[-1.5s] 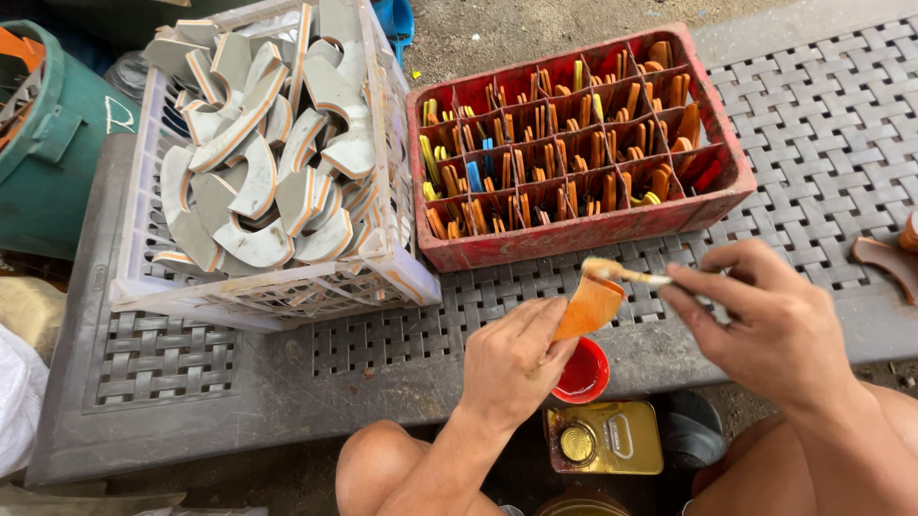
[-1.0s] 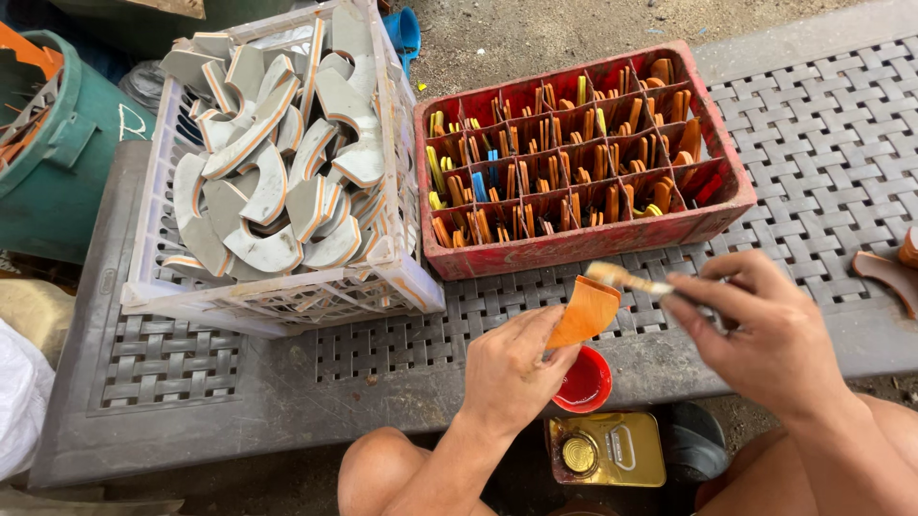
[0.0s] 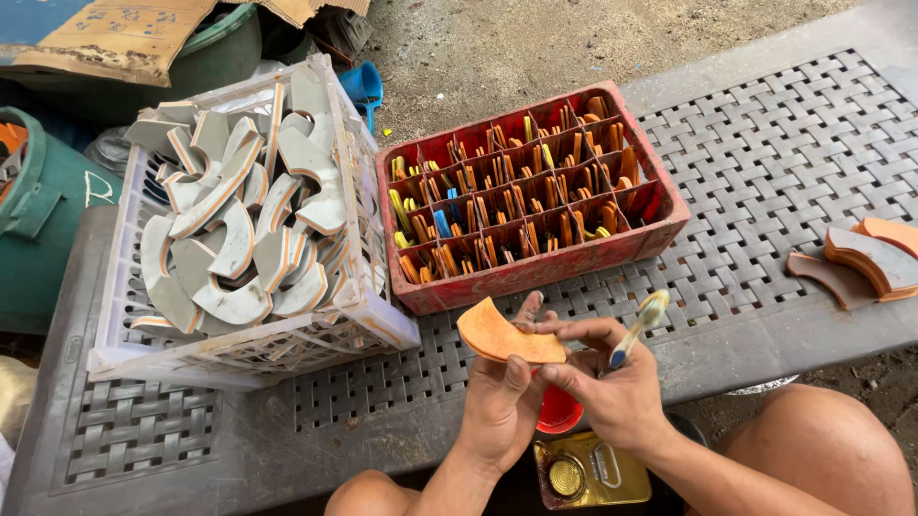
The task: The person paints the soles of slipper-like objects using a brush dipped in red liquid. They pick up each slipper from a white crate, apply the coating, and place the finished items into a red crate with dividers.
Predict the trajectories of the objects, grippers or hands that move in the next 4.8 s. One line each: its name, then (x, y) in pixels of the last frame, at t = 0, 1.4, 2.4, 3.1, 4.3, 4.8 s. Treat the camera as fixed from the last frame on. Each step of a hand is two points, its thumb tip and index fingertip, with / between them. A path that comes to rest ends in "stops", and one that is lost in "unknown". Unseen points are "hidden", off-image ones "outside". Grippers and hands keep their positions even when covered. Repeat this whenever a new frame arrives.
toothbrush: (637, 330) (634, 174) (637, 180) (766, 260) (582, 278) (618, 256)
curved orange sole pieces: (508, 337) (639, 199) hidden hidden hidden hidden
curved orange-brown sole pieces: (832, 280) hidden hidden hidden (520, 303) (548, 313)
left hand: (513, 359)/(529, 327) (613, 443)/(625, 408) (618, 466)/(617, 421) (622, 478)/(618, 434) (526, 323)/(517, 318) (553, 374)/(536, 336)
right hand: (556, 370)/(567, 338) (638, 224)/(639, 210) (644, 207)/(650, 187) (808, 277)/(809, 272) (543, 306)/(548, 262) (567, 297)/(552, 267)

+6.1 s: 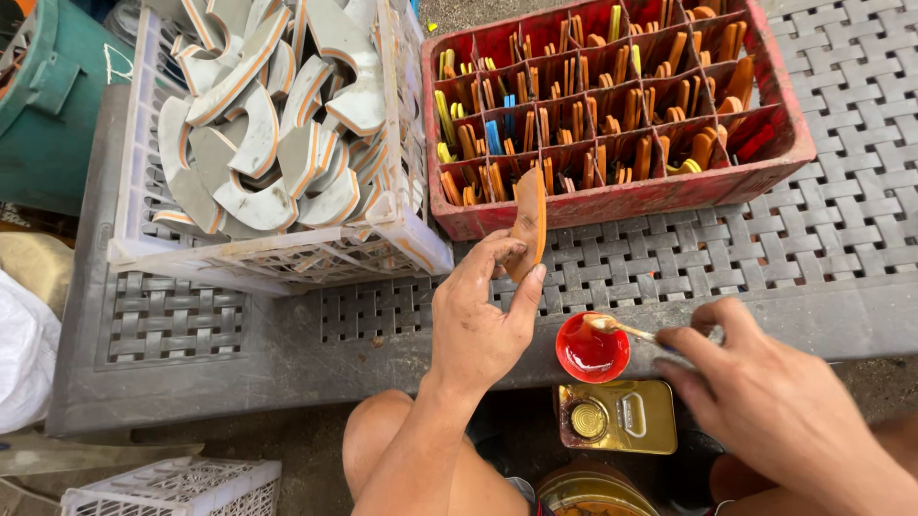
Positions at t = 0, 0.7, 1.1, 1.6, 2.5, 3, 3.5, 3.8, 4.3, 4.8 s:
toothbrush: (638, 335) (731, 311) (630, 269) (628, 259) (663, 235) (656, 246) (668, 237) (681, 224) (733, 207) (660, 240)
curved orange-brown sole pieces: (529, 224) (519, 222) (567, 244) (573, 254) (592, 261) (582, 258) (593, 266) (600, 263) (595, 271) (587, 266)
left hand: (539, 273)/(518, 246) (518, 263)/(506, 237) (536, 276)/(552, 238) (538, 295)/(552, 247) (583, 308)/(572, 242) (581, 301)/(550, 241) (589, 313)/(566, 251) (590, 316)/(572, 254) (582, 314)/(561, 249) (590, 312)/(554, 257)
right hand: (676, 371)/(676, 337) (785, 309)/(751, 309) (673, 296)/(656, 270) (659, 278)/(647, 249) (706, 256)/(706, 228) (684, 267)/(679, 248) (705, 259)/(700, 240) (712, 244)/(709, 220) (744, 221)/(746, 196) (696, 264)/(696, 240)

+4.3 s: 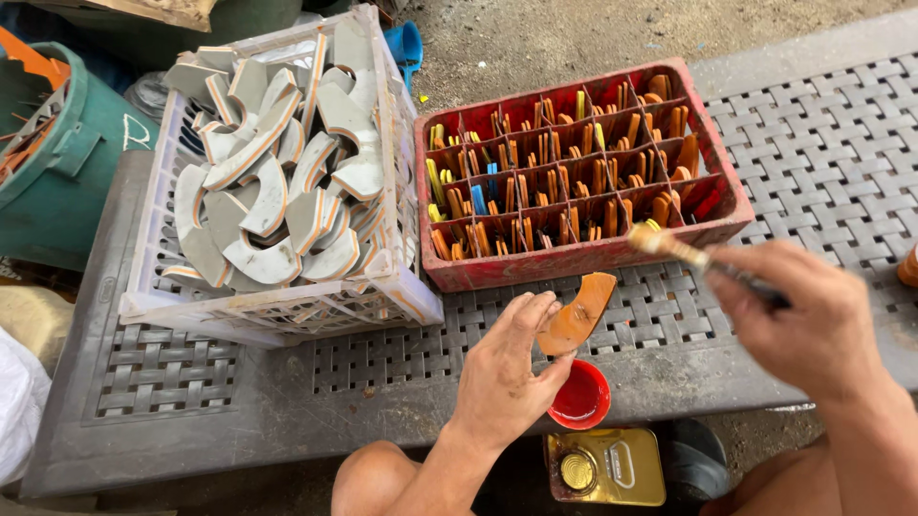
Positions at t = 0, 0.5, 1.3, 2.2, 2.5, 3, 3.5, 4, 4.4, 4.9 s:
toothbrush: (699, 259) (637, 288) (628, 387) (645, 282) (639, 290) (626, 320) (659, 261) (635, 297) (647, 274) (620, 329)
curved orange-brown sole pieces: (578, 315) (572, 310) (596, 353) (589, 341) (585, 339) (568, 326) (573, 326) (572, 299) (572, 297) (588, 311)
left hand: (567, 355)/(547, 294) (575, 353)/(541, 301) (582, 384)/(578, 295) (569, 360)/(611, 354) (564, 356)/(608, 356) (551, 349)/(589, 334) (555, 348)/(593, 336) (562, 334)/(542, 299) (549, 334)/(537, 295) (566, 345)/(554, 308)
right hand: (709, 272)/(709, 250) (670, 310)/(669, 288) (654, 381)/(625, 340) (672, 296)/(676, 285) (660, 306)/(660, 292) (644, 331)/(630, 312) (678, 280)/(680, 263) (660, 320)/(661, 280) (674, 295)/(680, 272) (646, 337)/(641, 310)

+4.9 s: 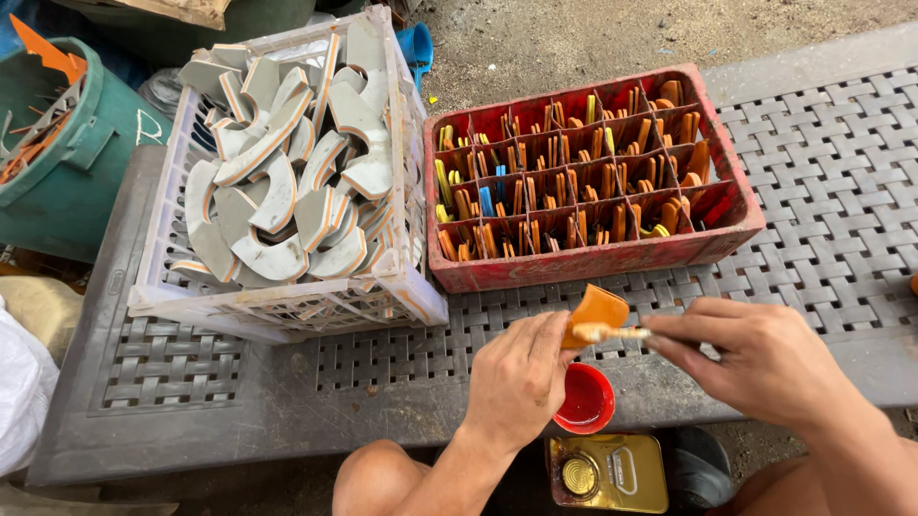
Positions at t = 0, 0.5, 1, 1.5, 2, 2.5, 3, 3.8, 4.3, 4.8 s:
toothbrush: (625, 334) (652, 296) (659, 286) (693, 253) (636, 320) (726, 303) (795, 278) (670, 205) (671, 194) (765, 140)
curved orange-brown sole pieces: (594, 315) (595, 317) (589, 320) (575, 312) (547, 305) (584, 302) (636, 271) (699, 208) (703, 202) (713, 208)
left hand: (571, 349)/(560, 311) (572, 356)/(560, 314) (568, 355)/(558, 316) (562, 347)/(544, 309) (544, 342)/(564, 301) (593, 336)/(604, 288) (635, 308)/(648, 262) (541, 441)/(560, 420) (536, 448)/(548, 431) (530, 439)/(541, 417)
right hand: (651, 343)/(647, 316) (675, 315)/(673, 291) (678, 307)/(679, 258) (697, 275)/(705, 249) (579, 371)/(591, 348) (638, 336)/(635, 293) (680, 280)/(684, 250) (725, 210)/(705, 205) (729, 201)/(719, 197) (751, 179)/(789, 140)

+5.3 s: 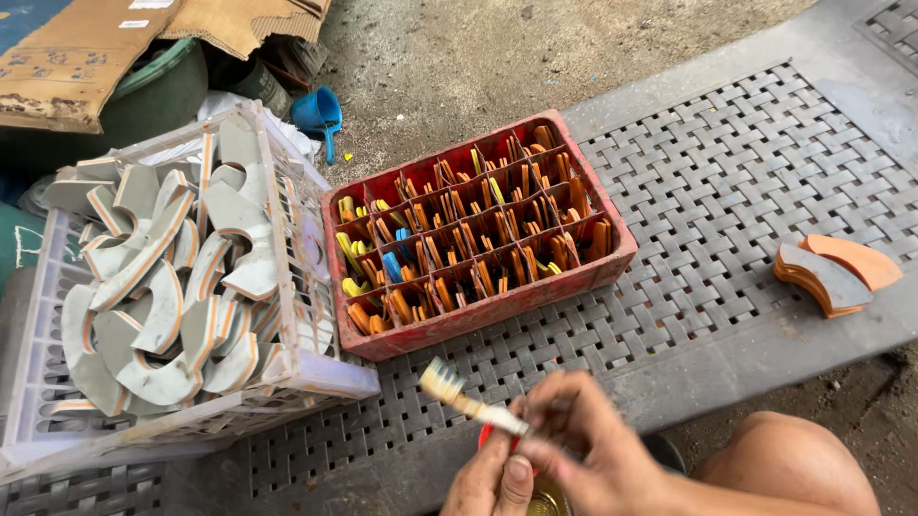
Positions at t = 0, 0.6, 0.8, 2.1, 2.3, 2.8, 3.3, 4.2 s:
toothbrush: (485, 411) (506, 310) (555, 240) (521, 322) (632, 331) outside (798, 225) (713, 268)
curved orange sole pieces with gray face: (825, 277) (825, 277) (825, 277) (825, 277) (825, 277) (825, 277) (810, 266) (664, 341)
left hand: (519, 462)/(512, 403) (487, 342)/(476, 322) (531, 266)/(516, 257) (491, 362)/(473, 330) (611, 380)/(578, 336) (520, 465)/(502, 396) (541, 498)/(527, 440) (579, 416)/(581, 384)
right hand: (526, 451)/(532, 409) (640, 287)/(634, 254) (621, 272)/(612, 235) (805, 226)/(804, 230) (650, 380)/(606, 347) outside (801, 274)/(811, 236) (682, 339)/(656, 299)

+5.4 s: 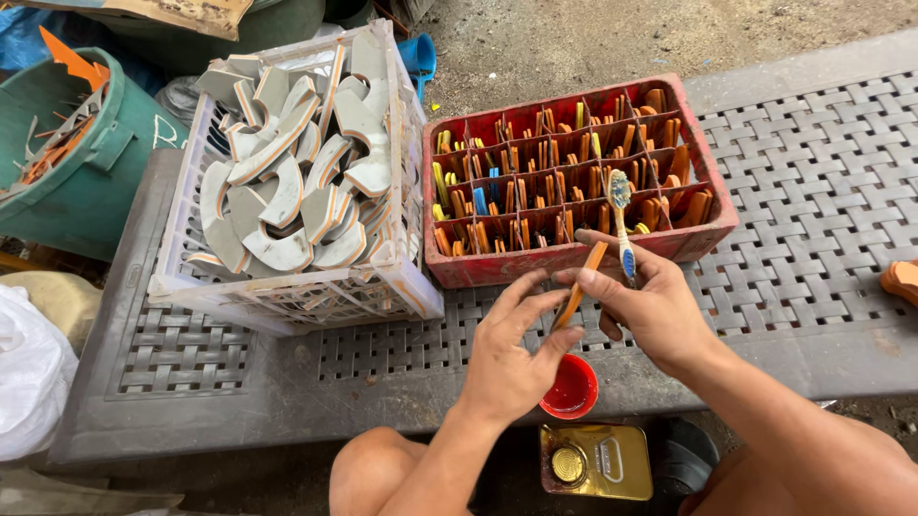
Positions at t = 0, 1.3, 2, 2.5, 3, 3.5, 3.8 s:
toothbrush: (622, 229) (580, 387) (577, 399) (644, 344) (598, 341) (617, 265) (608, 282)
curved orange sole pieces with gray face: (579, 285) (476, 280) (486, 284) (503, 280) (547, 308) (543, 313) (538, 318)
left hand: (581, 334)/(562, 298) (497, 326)/(466, 297) (509, 328)/(476, 294) (506, 326)/(489, 288) (529, 352)/(528, 297) (521, 366)/(519, 305) (519, 377)/(517, 309)
right hand: (582, 272)/(578, 231) (642, 408)/(603, 384) (627, 434)/(597, 398) (696, 353)/(662, 333) (626, 354)/(618, 341) (637, 290)/(641, 273) (621, 302)/(620, 280)

